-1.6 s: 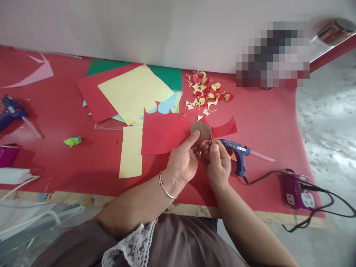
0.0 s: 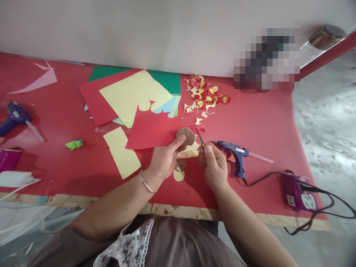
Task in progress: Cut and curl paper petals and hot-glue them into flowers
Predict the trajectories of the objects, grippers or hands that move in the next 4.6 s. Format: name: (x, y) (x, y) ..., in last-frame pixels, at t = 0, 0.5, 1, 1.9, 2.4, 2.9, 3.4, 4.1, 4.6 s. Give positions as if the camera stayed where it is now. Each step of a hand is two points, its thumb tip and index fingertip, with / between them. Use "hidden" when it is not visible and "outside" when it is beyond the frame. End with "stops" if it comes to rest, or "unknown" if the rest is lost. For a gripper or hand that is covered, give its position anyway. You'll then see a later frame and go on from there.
small scissors: (202, 141) (199, 143) (199, 143) (199, 145) stops
brown cardboard disc: (186, 137) (187, 141) (187, 141) (188, 145) stops
red paper sheet with scalloped edge: (157, 129) (157, 128) (157, 128) (162, 126) (163, 123) (168, 123) (173, 122) (178, 121) (179, 121)
left hand: (187, 134)/(183, 136) (189, 138)/(185, 140) (189, 139)/(186, 141) (189, 143)/(182, 156) (188, 143)/(169, 161) (188, 143)/(168, 160) (189, 144)/(182, 152) (188, 144)/(183, 145) (189, 143)/(180, 146)
right hand: (206, 146)/(201, 157) (202, 147)/(200, 160) stops

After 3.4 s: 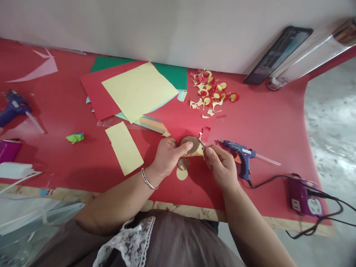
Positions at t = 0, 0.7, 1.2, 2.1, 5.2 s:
small scissors: (204, 145) (203, 146) (205, 146) (214, 144) (206, 148)
red paper sheet with scalloped edge: (179, 119) (185, 117) (186, 118) (187, 123) (190, 124)
left hand: (196, 142)/(187, 150) (194, 143)/(189, 143) (196, 142)/(185, 144) (200, 146)/(192, 143) (199, 150)/(192, 146)
right hand: (206, 149)/(209, 163) (207, 149)/(208, 162) (208, 149)/(211, 162) (217, 151)/(211, 158) (207, 154)/(213, 164)

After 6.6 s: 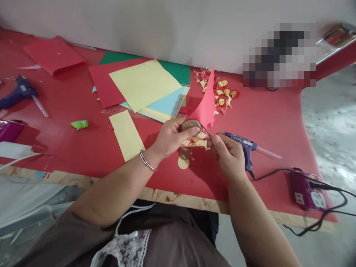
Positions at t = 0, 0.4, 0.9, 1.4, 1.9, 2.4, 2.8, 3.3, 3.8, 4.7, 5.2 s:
small scissors: (209, 133) (208, 134) (208, 135) (208, 135) (208, 135) (207, 136) (207, 136) (207, 137) (206, 137) (212, 138) (221, 135)
brown cardboard disc: (191, 128) (192, 132) (193, 134) (194, 133) (193, 134) (194, 134) (194, 135) (194, 136) (194, 137) (196, 145) (202, 140)
red paper sheet with scalloped edge: (204, 106) (205, 113) (197, 112) stops
left hand: (207, 131)/(200, 131) (207, 135)/(195, 138) (208, 138)/(195, 143) (212, 138)/(192, 145) (215, 139)/(190, 146) (209, 141)/(190, 144) (207, 142)/(190, 144) (206, 144)/(192, 147) (203, 146)/(193, 148) (204, 155)/(187, 153) (213, 147)/(203, 149)
right hand: (213, 136)/(208, 149) (212, 137)/(208, 150) (212, 136)/(213, 153) (212, 137)/(213, 154) (212, 137)/(212, 154) (211, 137)/(212, 155) (211, 137)/(213, 154) (210, 137)/(213, 155) (209, 137)/(214, 155) (200, 145)/(209, 151) (208, 142)/(214, 147)

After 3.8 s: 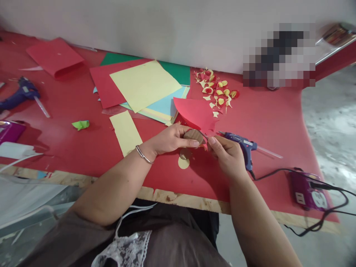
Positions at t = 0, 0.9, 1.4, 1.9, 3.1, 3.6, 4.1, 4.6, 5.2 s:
small scissors: (206, 136) (212, 138) (221, 134) (214, 132) (209, 137) (208, 137) (212, 133) (211, 134) (214, 131)
brown cardboard disc: (194, 137) (195, 144) (202, 139) (201, 136) (198, 139) (196, 138) (199, 134) (201, 137) (200, 138)
left hand: (203, 146)/(193, 148) (203, 155)/(187, 153) (213, 147)/(202, 149) (209, 140)/(198, 143) (205, 143)/(206, 145) (202, 143)/(200, 146) (207, 136)/(201, 134) (211, 139)/(202, 136) (205, 138)/(194, 134)
right hand: (209, 137)/(214, 155) (200, 145)/(209, 151) (207, 142)/(214, 146) (221, 136)/(211, 148) (214, 138)/(217, 157) (213, 138)/(219, 157) (218, 137)/(214, 152) (216, 136)/(218, 154) (220, 135)/(217, 149)

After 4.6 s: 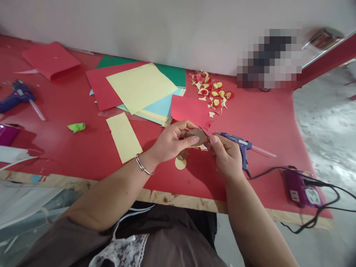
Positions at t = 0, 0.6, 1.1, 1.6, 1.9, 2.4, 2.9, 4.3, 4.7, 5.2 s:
small scissors: (207, 134) (209, 132) (209, 133) (208, 137) (209, 136) (210, 134) (208, 133) (203, 154) (202, 156) (202, 150)
brown cardboard disc: (196, 137) (196, 138) (199, 137) (196, 135) (197, 136) (182, 121) (175, 148) (179, 140) (170, 138) (158, 135)
red paper circle: hidden hidden hidden hidden hidden hidden hidden hidden (186, 134) (196, 129)
left hand: (205, 139)/(197, 136) (200, 138)/(190, 135) (203, 138)/(187, 135) (201, 137)/(185, 134) (202, 137)/(185, 134) (188, 121)/(178, 111) (182, 144)/(178, 140) (171, 150)/(176, 148) (191, 137)/(186, 137) (206, 132)/(195, 141)
right hand: (211, 137)/(213, 154) (215, 135)/(213, 149) (212, 136)/(214, 153) (213, 137)/(214, 153) (213, 136)/(217, 154) (215, 134)/(214, 150) (211, 134)/(213, 149) (204, 159)/(212, 166) (203, 162)/(212, 166) (210, 151)/(208, 141)

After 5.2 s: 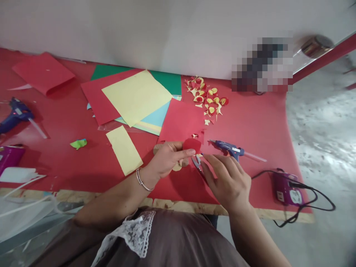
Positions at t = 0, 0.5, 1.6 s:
left hand: (200, 152)/(191, 157) (192, 145)/(190, 148) (194, 146)/(190, 150)
right hand: (205, 164)/(203, 157) (196, 156)/(191, 154) (194, 151)/(196, 155)

